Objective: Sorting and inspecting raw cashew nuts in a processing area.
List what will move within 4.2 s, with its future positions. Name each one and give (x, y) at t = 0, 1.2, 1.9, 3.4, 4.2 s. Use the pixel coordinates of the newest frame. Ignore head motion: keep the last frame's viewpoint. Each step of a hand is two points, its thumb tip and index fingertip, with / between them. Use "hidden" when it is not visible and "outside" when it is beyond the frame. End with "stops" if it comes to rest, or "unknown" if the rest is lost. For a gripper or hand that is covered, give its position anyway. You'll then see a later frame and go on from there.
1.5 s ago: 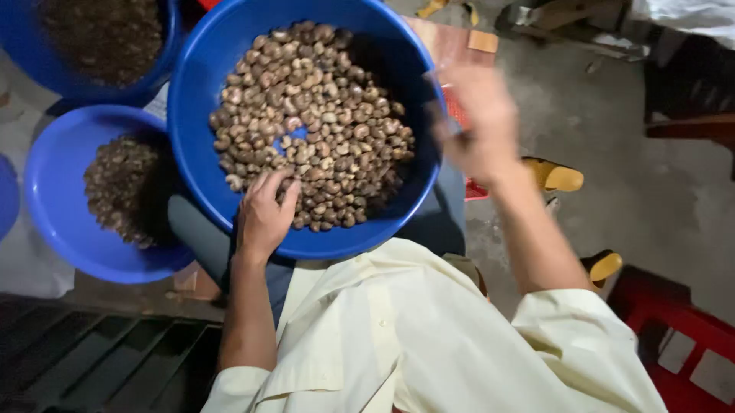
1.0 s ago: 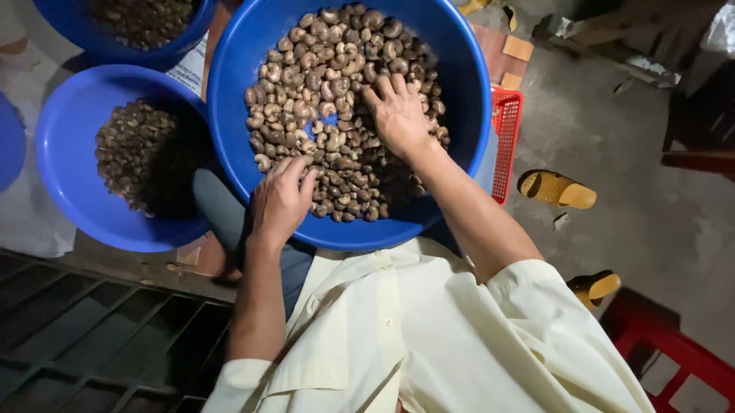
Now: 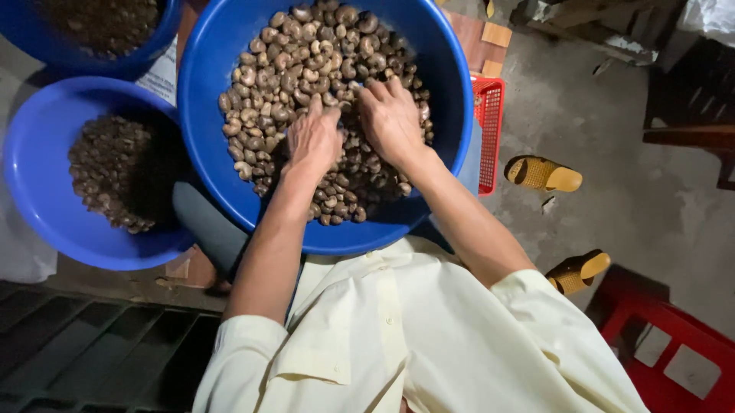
handful of raw cashews: hidden (402, 126) (420, 123) (371, 118) (360, 114)
left hand: (338, 130)/(334, 123) (319, 114)/(332, 106) (344, 140)/(344, 134) (311, 144)/(312, 128) (274, 108)/(296, 127)
right hand: (359, 101)/(359, 96) (407, 97)/(396, 113) (419, 107)/(412, 107) (358, 90)/(364, 112) (357, 81)/(345, 95)

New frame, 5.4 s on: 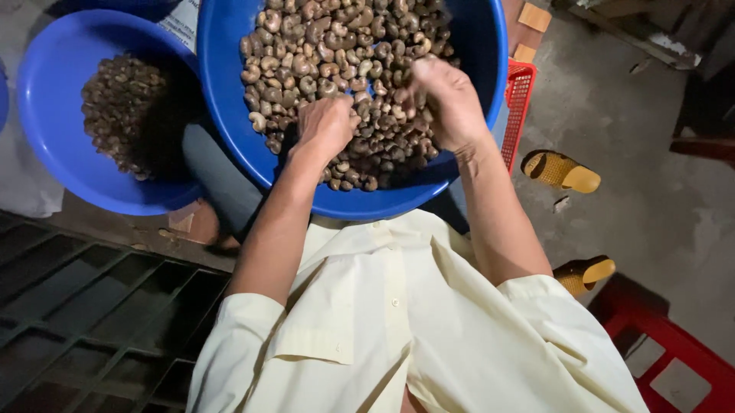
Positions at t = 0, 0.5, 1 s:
handful of raw cashews: (423, 101) (404, 128) (385, 153)
left hand: (355, 119)/(344, 117) (329, 79)/(339, 92) (398, 117)/(399, 125)
right hand: (419, 63)/(414, 80) (377, 140)/(383, 138) (402, 101)/(364, 116)

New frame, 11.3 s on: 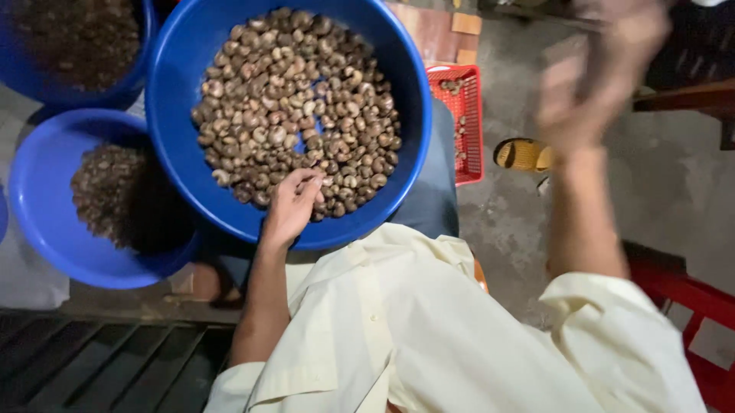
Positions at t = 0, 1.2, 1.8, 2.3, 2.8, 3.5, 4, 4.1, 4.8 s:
handful of raw cashews: hidden (365, 139) (364, 141) (362, 143) (360, 155) (363, 155) (390, 138) (389, 141) hidden
left hand: (315, 181)/(322, 177) (312, 160)/(306, 150) (275, 160)/(286, 165) (301, 170)/(301, 169) (311, 165)/(315, 162) (280, 158)/(286, 163) (332, 173)/(338, 163) (326, 164)/(331, 168) (321, 159)/(325, 150)
right hand: (588, 55)/(614, 17) (355, 131)/(351, 120) (337, 165)/(333, 157) (351, 128)/(346, 124) (351, 162)/(355, 157) (361, 141)/(347, 143) (380, 113)/(371, 110) (374, 120)/(368, 115) (349, 163)/(348, 159)

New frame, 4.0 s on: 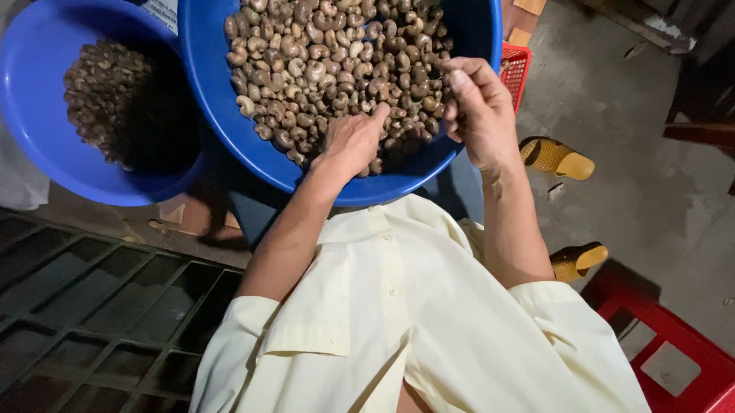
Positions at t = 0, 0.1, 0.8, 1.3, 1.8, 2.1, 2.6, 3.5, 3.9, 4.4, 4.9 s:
handful of raw cashews: (457, 106) (453, 109) hidden hidden hidden (427, 121) (501, 107) (455, 111) (438, 112) (402, 145) (564, 139)
left hand: (366, 131)/(374, 122) (363, 119)/(367, 125) (357, 114)/(362, 104) (366, 107)/(359, 103) (346, 98)/(350, 101) (340, 101)/(350, 110) (387, 130)/(387, 117) (379, 133)/(370, 128) (378, 108)/(373, 117) (432, 149)/(439, 130) (424, 193)/(423, 175)
right hand: (456, 73)/(445, 68) (445, 81)/(438, 73) (385, 125)/(385, 121) (388, 141)/(395, 140) (396, 131)/(392, 135) (449, 82)/(420, 108) (527, 60)/(513, 79) (406, 98)/(413, 94) (470, 61)/(428, 83) (428, 103)/(387, 110) (614, 110)/(577, 107)

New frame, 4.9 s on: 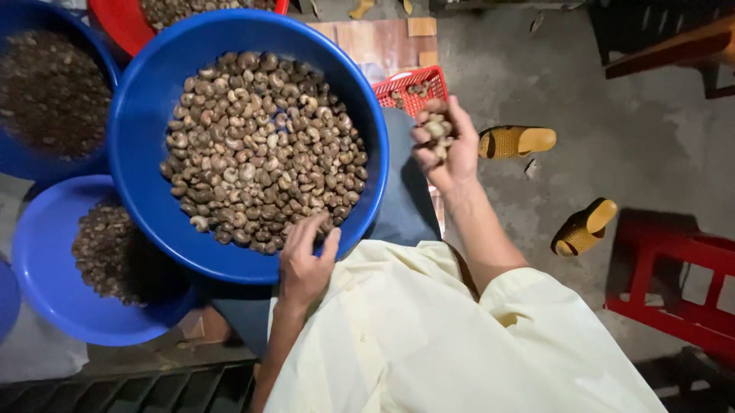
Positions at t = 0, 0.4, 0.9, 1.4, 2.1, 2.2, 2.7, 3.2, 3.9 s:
large blue basin of cashews: (249, 146) (249, 146) (249, 146) (249, 146) (302, 135) (288, 144) (263, 134) stops
handful of raw cashews: (438, 133) (459, 137) (453, 119) (443, 114) hidden hidden hidden hidden hidden
left hand: (336, 228)/(328, 214) (366, 217)/(354, 204) (369, 211)/(358, 204) (336, 200)/(332, 197) (184, 158)/(174, 143) (186, 161)/(185, 150) (208, 156)/(211, 151) (253, 142)/(252, 142) (255, 141)/(248, 141)
right hand: (454, 96)/(427, 106) (475, 120)/(462, 120) (482, 118)/(470, 123) (500, 104)/(502, 98) (232, 195)/(209, 158) (245, 194)/(221, 159) (303, 176)/(294, 135) (304, 177)/(296, 138) (275, 127)/(258, 107)

